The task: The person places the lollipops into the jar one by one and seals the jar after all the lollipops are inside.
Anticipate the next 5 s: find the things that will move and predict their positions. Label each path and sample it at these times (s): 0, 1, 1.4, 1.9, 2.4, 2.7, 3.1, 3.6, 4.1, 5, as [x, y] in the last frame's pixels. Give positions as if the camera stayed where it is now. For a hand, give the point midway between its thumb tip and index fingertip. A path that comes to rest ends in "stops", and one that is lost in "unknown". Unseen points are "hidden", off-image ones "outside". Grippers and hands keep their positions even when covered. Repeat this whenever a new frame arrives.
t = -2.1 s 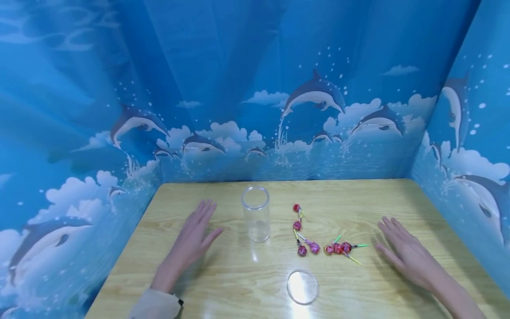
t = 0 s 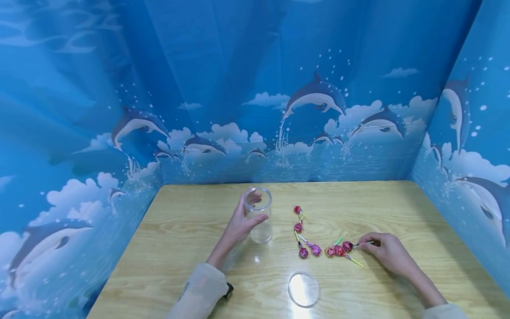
dark red lollipop with green stick: [347, 246] [350, 219] [336, 207] [314, 196] [290, 188] [279, 186] [266, 188] [256, 190] [261, 202] [258, 236]
right hand: [358, 244] [365, 220] [351, 206] [327, 193] [304, 183] [291, 181] [278, 182] [265, 183] [259, 192] [279, 189]

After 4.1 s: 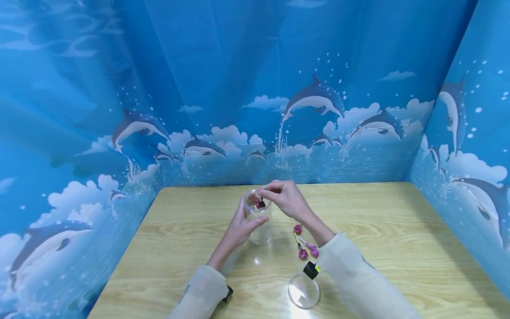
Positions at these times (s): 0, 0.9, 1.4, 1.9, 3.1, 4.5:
dark red lollipop with green stick: [261, 204] [258, 238] stops
red lollipop with yellow stick: [338, 252] [338, 252] [338, 252] [338, 252] [338, 252] [349, 242]
right hand: [258, 193] [279, 191] [325, 201] [353, 223] [354, 257] [363, 247]

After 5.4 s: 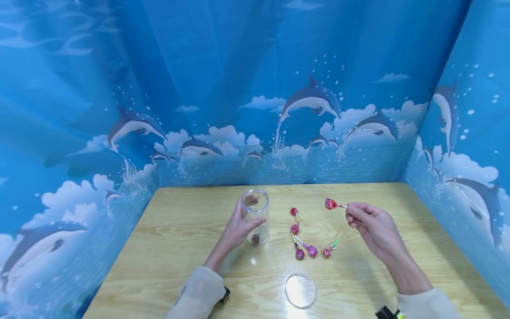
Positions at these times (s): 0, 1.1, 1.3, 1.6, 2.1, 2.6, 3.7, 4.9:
red lollipop with yellow stick: [331, 204] [283, 186] [275, 186] [264, 186] [255, 190] [258, 204] [258, 238] [258, 238]
right hand: [347, 208] [298, 187] [290, 186] [278, 185] [269, 187] [259, 194] [276, 194] [341, 224]

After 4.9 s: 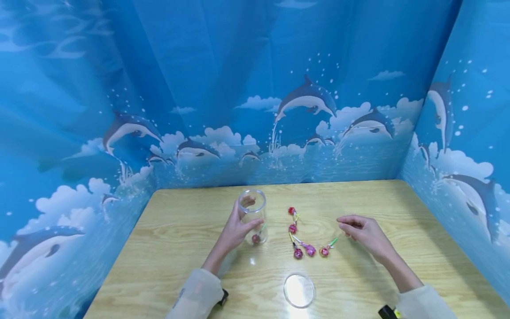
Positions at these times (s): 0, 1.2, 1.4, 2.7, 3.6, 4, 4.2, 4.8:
pink and orange lollipop with green stick: [324, 252] [324, 252] [324, 252] [335, 228] [311, 199] [287, 190] [277, 188] [254, 189]
right hand: [339, 222] [332, 244] [332, 246] [352, 229] [327, 201] [303, 191] [292, 188] [270, 188]

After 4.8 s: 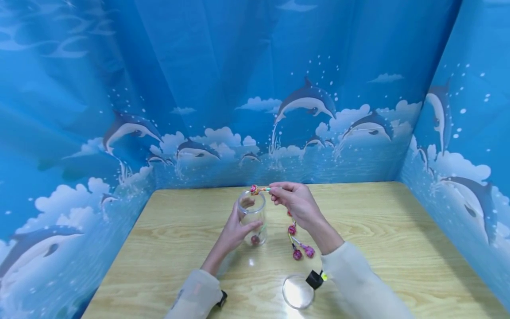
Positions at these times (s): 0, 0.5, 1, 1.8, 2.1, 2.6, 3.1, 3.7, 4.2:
pink and orange lollipop with green stick: [254, 190] [251, 191] [256, 202] [260, 225] [261, 235] stops
right hand: [269, 188] [264, 188] [257, 189] [265, 187] [284, 193] [312, 203] [306, 211] [295, 215] [297, 216]

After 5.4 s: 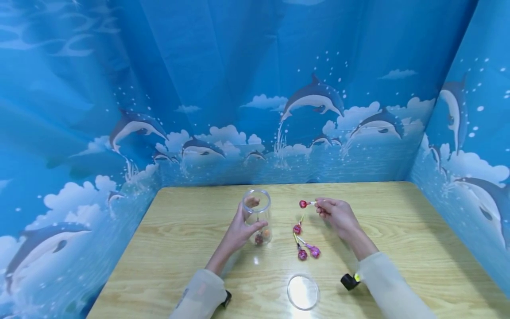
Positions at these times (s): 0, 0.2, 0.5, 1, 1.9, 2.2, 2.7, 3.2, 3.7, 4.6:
red lollipop with white stick: [303, 204] [306, 201] [305, 196] [292, 190] [262, 191] [258, 192] [256, 198] [258, 204] hidden hidden
right hand: [318, 201] [321, 198] [319, 193] [307, 187] [277, 187] [273, 186] [266, 188] [260, 192] [265, 190] [302, 198]

